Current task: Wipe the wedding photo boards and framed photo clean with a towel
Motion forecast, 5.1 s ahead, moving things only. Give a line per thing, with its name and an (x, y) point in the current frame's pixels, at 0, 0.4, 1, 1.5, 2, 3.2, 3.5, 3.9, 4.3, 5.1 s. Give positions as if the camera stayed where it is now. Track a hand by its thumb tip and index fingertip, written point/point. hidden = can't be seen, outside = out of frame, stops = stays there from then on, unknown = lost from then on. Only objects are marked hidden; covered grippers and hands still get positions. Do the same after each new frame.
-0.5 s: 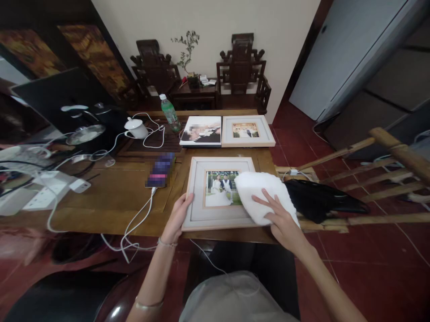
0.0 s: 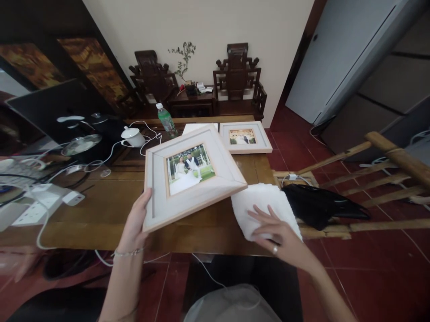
wooden frame with green garden wedding photo: (191, 170) (242, 151) (297, 151) (315, 151) (331, 127) (249, 135) (242, 136) stops
wooden frame with golden-toned wedding photo: (243, 137) (242, 137) (242, 137) (247, 135) (234, 148) (213, 183) (213, 183) (213, 184) stops
white towel: (265, 213) (265, 211) (265, 211) (265, 211) (265, 211) (265, 211) (265, 211) (265, 211) (270, 213) (321, 223)
left hand: (154, 190)/(161, 186) (207, 156)/(211, 154) (231, 149)/(230, 149) (236, 146)/(235, 146) (202, 173)/(202, 168) (187, 210)/(189, 210) (185, 210)/(189, 210) (183, 209)/(187, 204) stops
right hand: (258, 237)/(256, 242) (281, 176)/(281, 165) (342, 192)/(344, 180) (369, 194)/(377, 181) (391, 174)/(406, 160) unknown

